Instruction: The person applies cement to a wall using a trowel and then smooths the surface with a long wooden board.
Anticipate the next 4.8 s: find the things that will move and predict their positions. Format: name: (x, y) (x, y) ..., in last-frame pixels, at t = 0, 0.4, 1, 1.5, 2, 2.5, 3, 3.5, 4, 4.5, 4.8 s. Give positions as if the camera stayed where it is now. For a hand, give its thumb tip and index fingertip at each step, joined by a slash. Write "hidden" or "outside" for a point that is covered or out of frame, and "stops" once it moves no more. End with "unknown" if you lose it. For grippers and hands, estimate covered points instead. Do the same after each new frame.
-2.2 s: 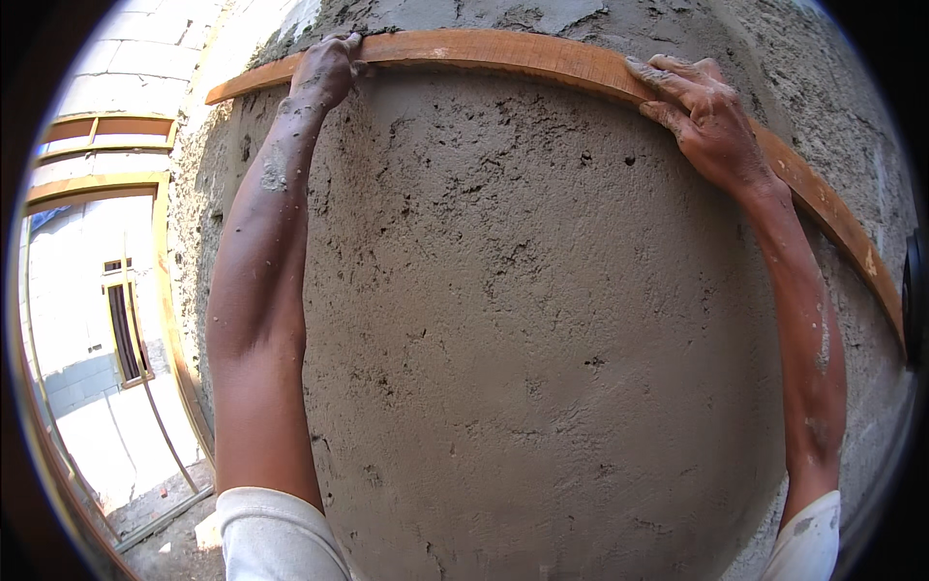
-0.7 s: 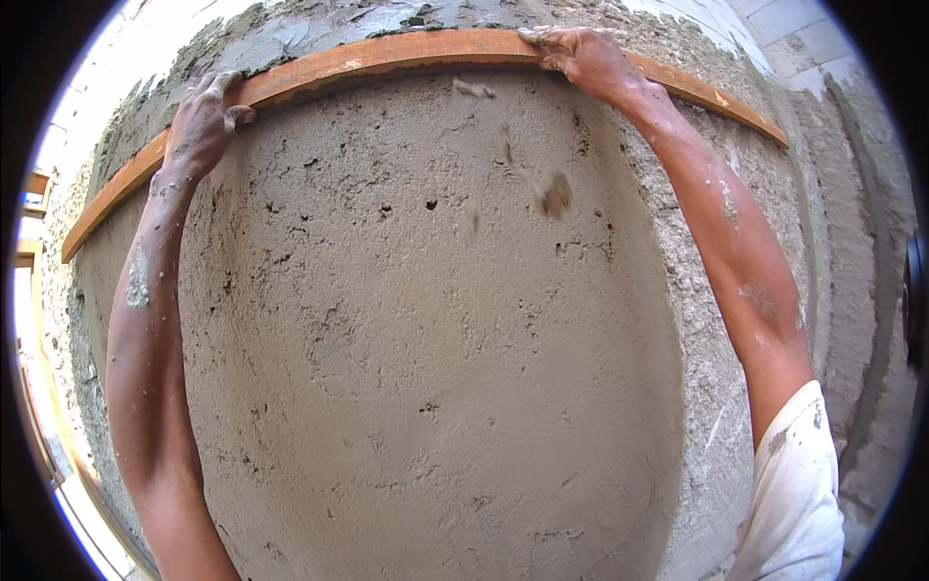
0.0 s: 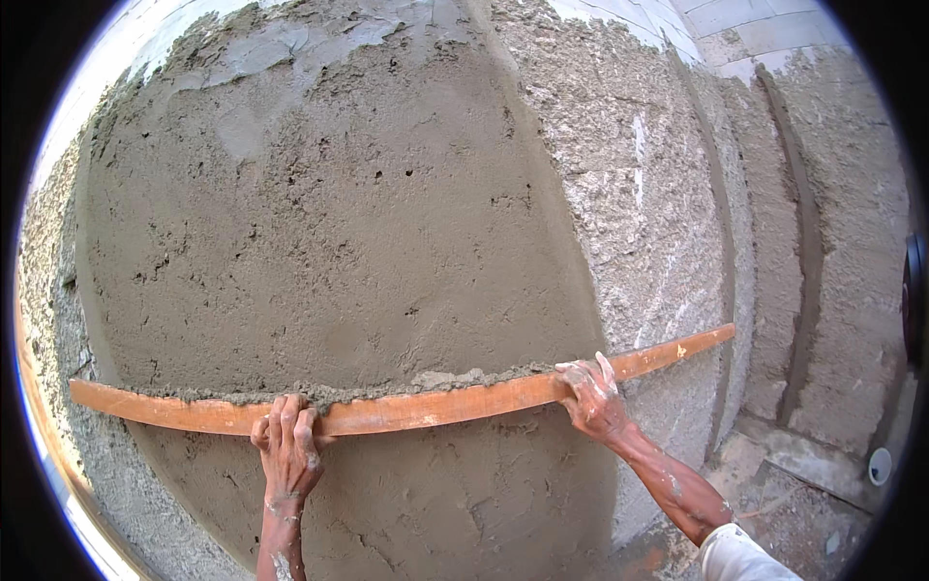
long wooden board: (436, 408) (463, 522) (433, 553) outside outside outside outside (516, 573) (589, 497) (587, 484) (553, 538)
left hand: (313, 425)/(309, 408) (294, 502)/(291, 495) (188, 507)/(192, 477) (282, 539)/(281, 545) outside outside outside outside outside (405, 574)/(419, 577) outside
right hand: (570, 398)/(565, 380) (563, 524)/(567, 512) (537, 564)/(554, 550) outside outside (613, 572)/(609, 577) (578, 543)/(590, 543) (547, 545)/(553, 546) (621, 455)/(623, 461) (636, 432)/(641, 436) (558, 519)/(570, 516)

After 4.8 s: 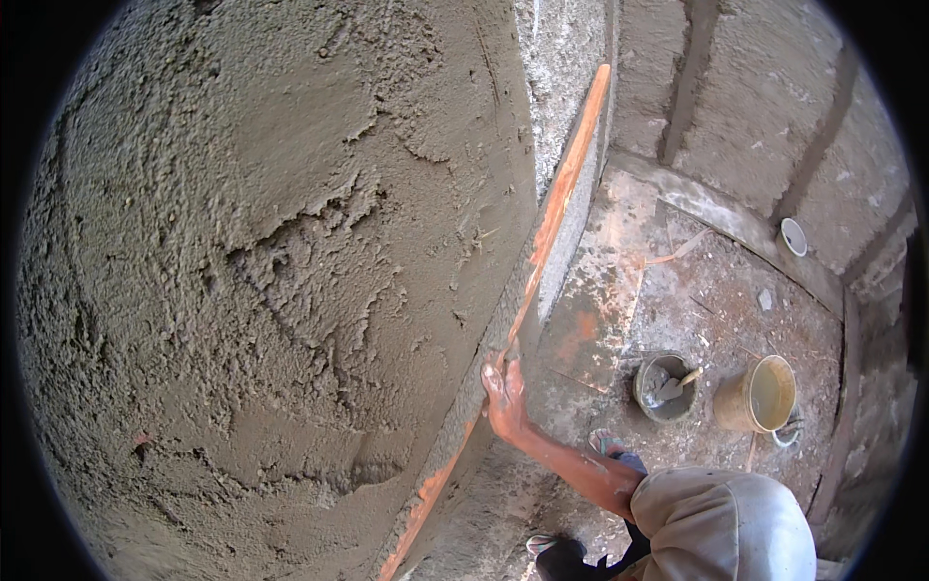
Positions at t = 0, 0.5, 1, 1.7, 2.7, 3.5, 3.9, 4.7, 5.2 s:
long wooden board: (486, 385) (510, 221) (489, 234) (426, 331) (357, 556) hidden (464, 537) hidden hidden
left hand: outside outside outside/(350, 567) outside outside unknown
right hand: (488, 368)/(497, 349) (535, 132)/(535, 122) (537, 45)/(537, 66) (451, 196)/(446, 185) (414, 257)/(440, 248) unknown

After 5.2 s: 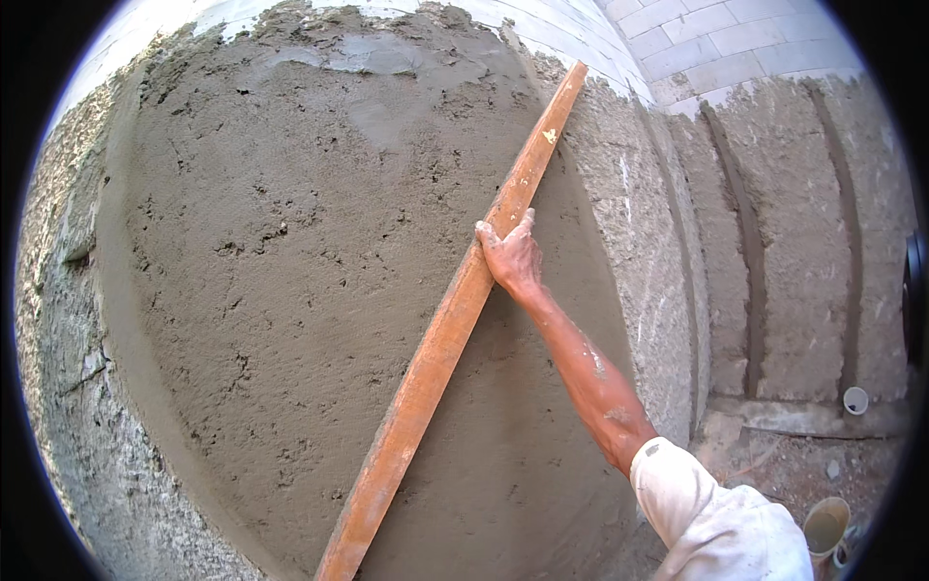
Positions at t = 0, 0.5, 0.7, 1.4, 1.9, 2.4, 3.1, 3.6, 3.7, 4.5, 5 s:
long wooden board: (440, 349) (423, 325) (394, 279) (458, 382) (411, 308) (469, 370) (450, 306) (471, 378) (461, 360) (424, 360) (360, 305)
left hand: outside outside (321, 530)/(269, 518) outside (369, 543)/(325, 539) outside (423, 512)/(398, 495) outside outside outside (336, 531)/(301, 501)
right hand: (481, 226)/(540, 213) (457, 210)/(517, 198) (458, 121)/(483, 123) (459, 307)/(513, 287) (442, 157)/(471, 161) (475, 288)/(524, 259) (477, 147)/(507, 145) (469, 315)/(514, 287) (462, 288)/(504, 269) (429, 259)/(478, 232) (394, 129)/(430, 125)

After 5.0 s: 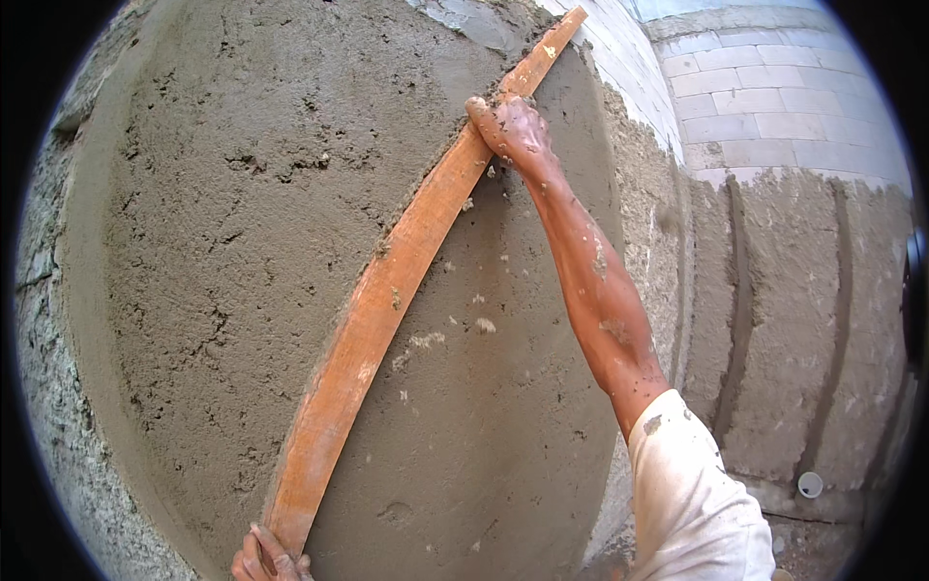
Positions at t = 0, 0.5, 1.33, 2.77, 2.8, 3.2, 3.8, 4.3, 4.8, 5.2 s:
long wooden board: (389, 286) (417, 377) (335, 285) hidden outside (396, 568) (394, 456) (440, 500) (449, 387) (437, 372)
left hand: (295, 545)/(259, 507) outside (257, 553)/(218, 504) outside outside (512, 544)/(482, 552) (594, 464)/(584, 448) (572, 515)/(574, 485) (506, 435)/(530, 392) (475, 407)/(505, 369)
right hand: (469, 106)/(499, 117) (452, 253)/(500, 248) (455, 89)/(486, 104) outside/(572, 561) outside/(574, 560) (587, 577)/(577, 545) (591, 544)/(591, 524) (584, 541)/(589, 522) (564, 497)/(576, 469) (548, 471)/(562, 444)

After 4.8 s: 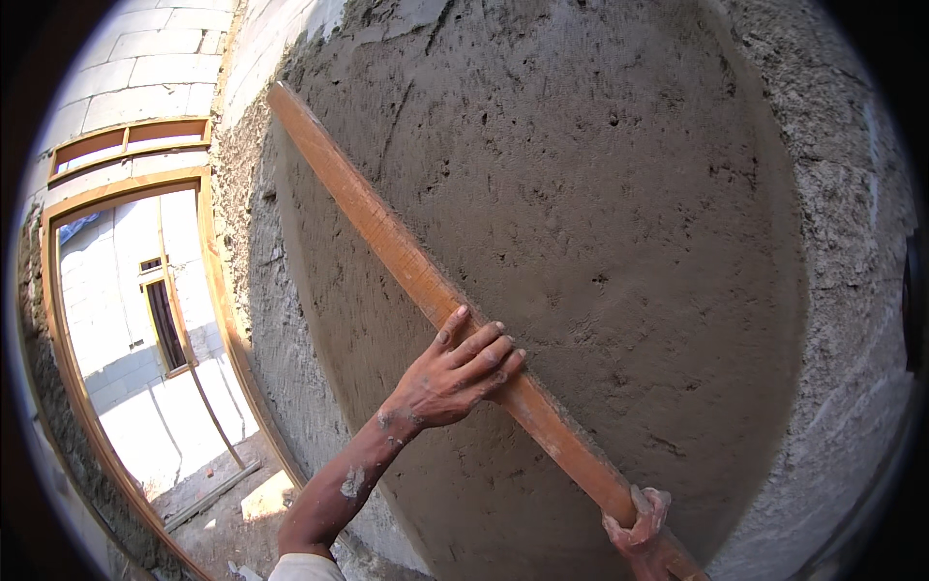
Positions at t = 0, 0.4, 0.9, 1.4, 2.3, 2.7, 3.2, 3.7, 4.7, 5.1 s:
long wooden board: (464, 327) (486, 314) (518, 175) (534, 250) (577, 147) (598, 230) (570, 309) (632, 147) (627, 274) (678, 116)
left hand: (492, 387)/(524, 357) (496, 353)/(522, 325) (428, 125)/(447, 84) (508, 252)/(538, 214) (479, 90)/(504, 53) (516, 184)/(541, 138) (583, 362)/(623, 325) (522, 81)/(546, 39) (620, 293)/(659, 254) (565, 38)/(588, 2)
right hand: (613, 513)/(636, 491) (630, 474)/(648, 453) (600, 273)/(615, 228) (659, 421)/(682, 387) (647, 256)/(671, 215) (678, 362)/(703, 322) (692, 474)/(715, 454) (697, 246)/(721, 213) (723, 439)/(746, 422) (732, 220)/(756, 191)

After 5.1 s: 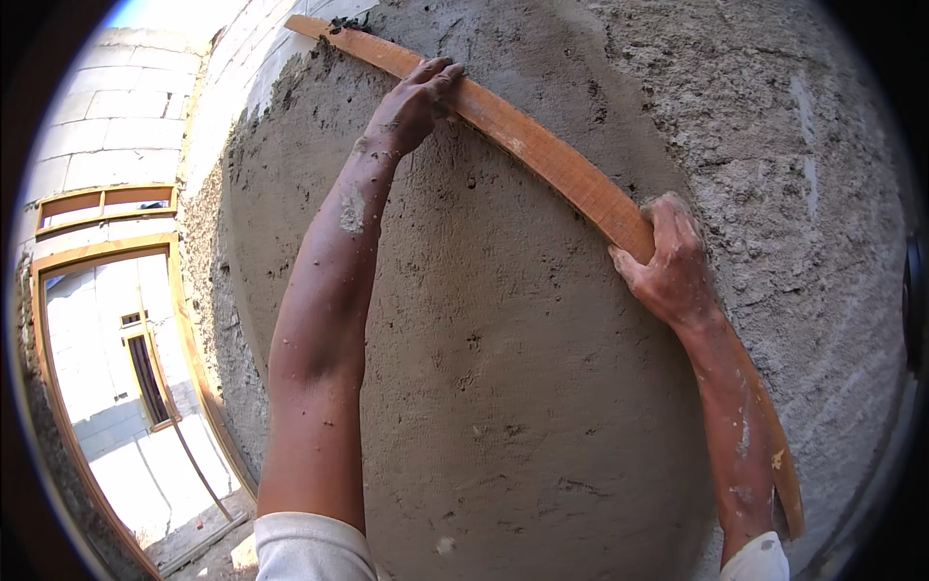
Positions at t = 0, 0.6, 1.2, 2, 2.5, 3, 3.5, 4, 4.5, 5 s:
long wooden board: (552, 157) (517, 381) outside outside outside outside outside outside outside outside
left hand: (445, 101)/(460, 60) (494, 410)/(479, 362) outside outside outside outside outside outside outside outside
right hand: (625, 252)/(646, 216) (654, 509)/(674, 491) outside outside outside outside outside outside outside outside

